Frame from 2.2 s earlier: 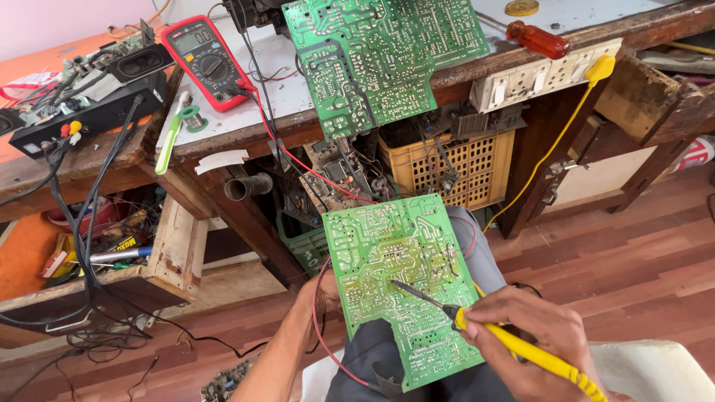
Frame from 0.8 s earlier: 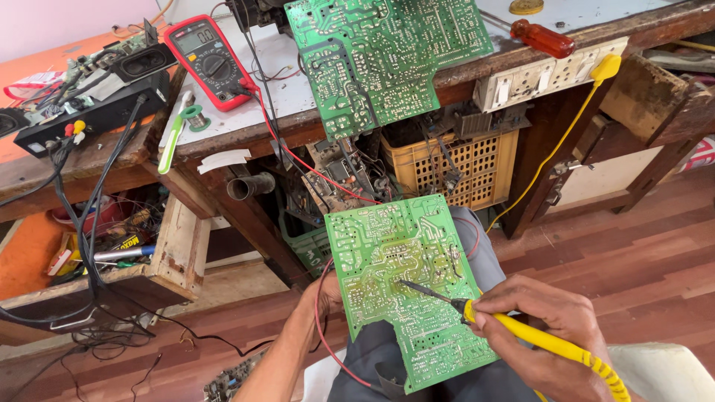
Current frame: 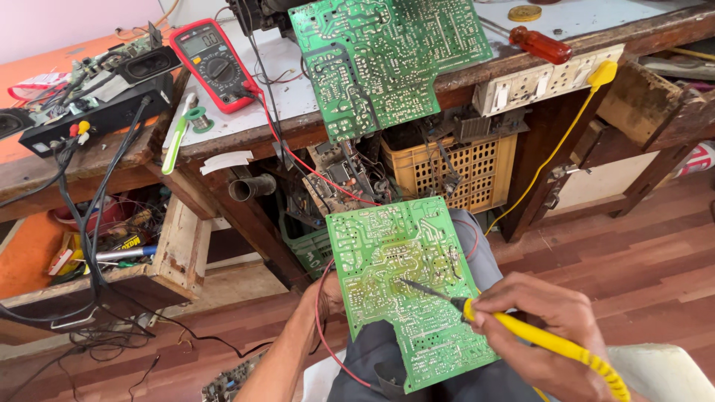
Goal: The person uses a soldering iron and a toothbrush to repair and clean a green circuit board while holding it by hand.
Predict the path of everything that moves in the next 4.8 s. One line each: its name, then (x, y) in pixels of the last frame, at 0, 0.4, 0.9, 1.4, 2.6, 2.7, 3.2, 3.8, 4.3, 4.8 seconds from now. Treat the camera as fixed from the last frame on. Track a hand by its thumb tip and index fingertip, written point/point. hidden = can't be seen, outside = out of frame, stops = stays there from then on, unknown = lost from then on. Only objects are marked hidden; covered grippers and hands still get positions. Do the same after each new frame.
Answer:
yellow soldering iron: (505, 322) (505, 324) (503, 324) (500, 323) (499, 324) (498, 323) (503, 296) (481, 243) (479, 331) (493, 315)
left hand: (377, 281)/(395, 268) (380, 281)/(396, 270) (377, 283)/(391, 269) (381, 283)/(399, 262) (376, 290)/(390, 274) (378, 291)/(391, 275) (375, 283)/(389, 272) (375, 283)/(385, 281) (370, 286)/(385, 270) (374, 286)/(389, 273)
right hand: (481, 317)/(480, 310) (480, 320)/(480, 312) (478, 319)/(478, 311) (474, 318)/(475, 315) (475, 320)/(476, 314) (473, 319)/(474, 315) (472, 293)/(469, 293) (455, 247)/(456, 254) (462, 328)/(460, 320) (470, 313)/(471, 307)

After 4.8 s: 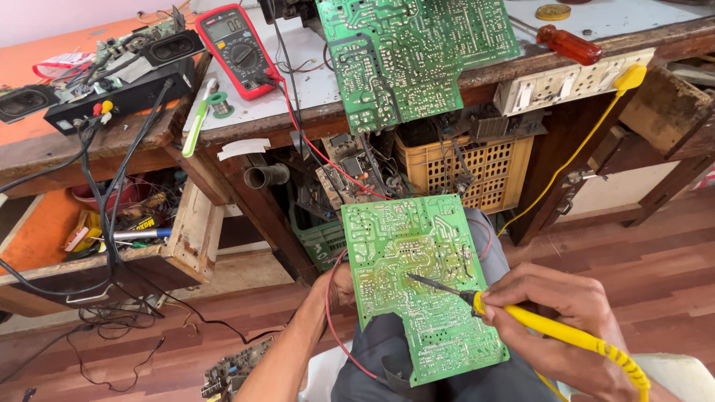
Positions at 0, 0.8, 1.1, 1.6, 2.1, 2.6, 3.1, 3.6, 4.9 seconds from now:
yellow soldering iron: (514, 314) (507, 318) (511, 313) (511, 324) (520, 323) (512, 326) (502, 350) (492, 361) (480, 374)
right hand: (490, 311)/(491, 304) (483, 316)/(482, 309) (485, 312)/(485, 304) (489, 320)/(489, 313) (500, 317)/(501, 310) (494, 323)/(497, 317) (491, 345)/(486, 334) (492, 379)/(483, 352) (500, 389)/(479, 366)

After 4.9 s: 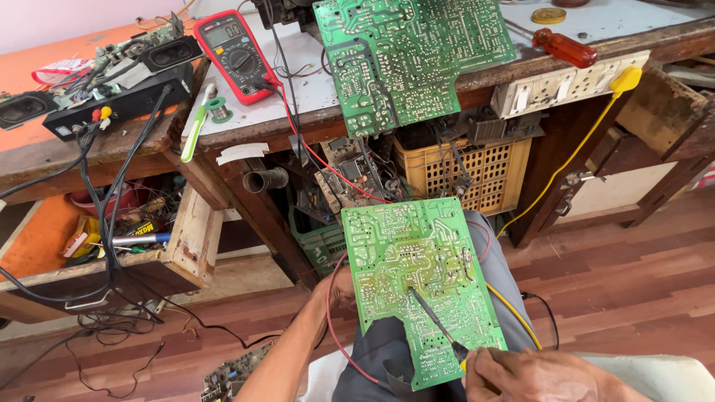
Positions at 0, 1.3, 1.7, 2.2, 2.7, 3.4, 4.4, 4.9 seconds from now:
yellow soldering iron: (478, 380) (478, 379) (477, 379) (474, 378) (495, 353) (475, 379) stops
right hand: (498, 395)/(477, 371) (502, 394)/(481, 374) (499, 392)/(481, 375) (489, 393)/(476, 376) (511, 381)/(501, 359) (495, 395)/(478, 375) (493, 391)/(478, 372) (485, 391)/(475, 370)

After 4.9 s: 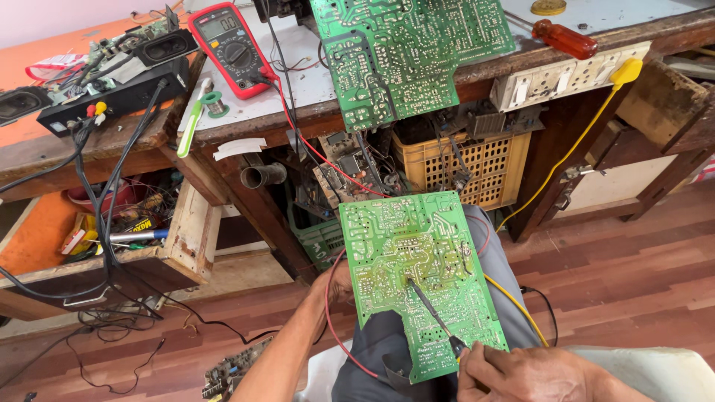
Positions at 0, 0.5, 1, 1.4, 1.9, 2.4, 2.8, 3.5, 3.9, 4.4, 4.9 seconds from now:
yellow soldering iron: (473, 375) (503, 315) (501, 355) (496, 359) (477, 369) (478, 374) (476, 373) (475, 374) (484, 343) (516, 341) (515, 337)
right hand: (486, 385)/(476, 364) (507, 324)/(499, 319) (493, 355)/(488, 344) (489, 360)/(482, 348) (486, 383)/(475, 365) (495, 376)/(477, 360) (492, 382)/(477, 364) (490, 377)/(473, 359) (495, 362)/(479, 342) (500, 328)/(497, 326) (498, 323)/(493, 321)

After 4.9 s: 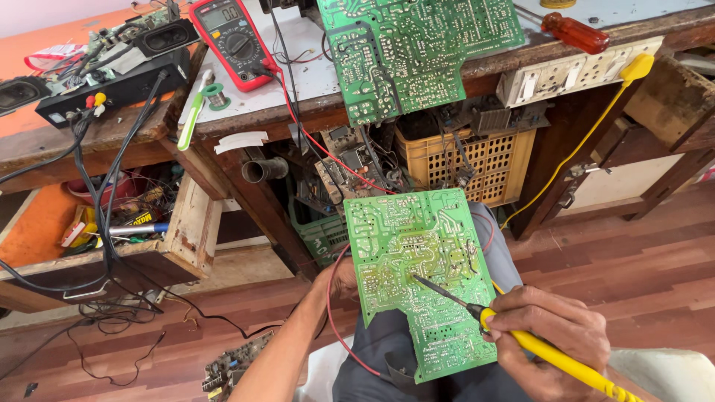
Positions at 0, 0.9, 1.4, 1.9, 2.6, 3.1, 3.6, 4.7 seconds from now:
yellow soldering iron: (520, 337) (519, 332) (526, 305) (527, 307) (527, 306) (523, 295) (523, 308) (509, 329)
right hand: (502, 323)/(497, 320) (500, 318)/(494, 313) (502, 296)/(499, 293) (504, 298)/(501, 294) (505, 297)/(498, 295) (496, 289)/(494, 286) (497, 303)/(498, 295) (484, 319)/(487, 313)

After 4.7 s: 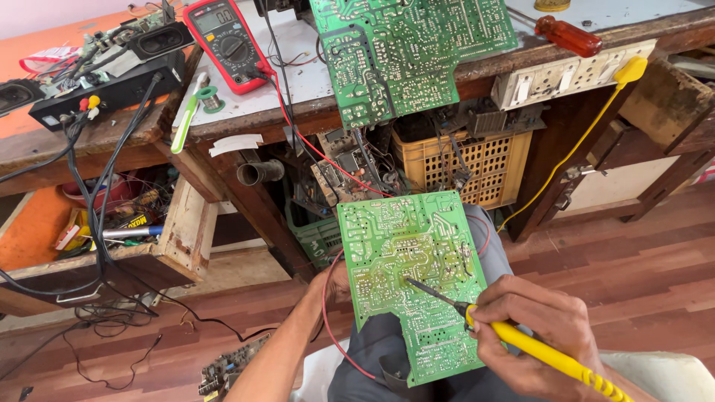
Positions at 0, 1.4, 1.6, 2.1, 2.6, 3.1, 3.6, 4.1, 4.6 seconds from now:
left hand: (383, 277)/(394, 271) (387, 281)/(401, 273) (382, 291)/(397, 275) (376, 292)/(393, 271) (388, 283)/(400, 275) stops

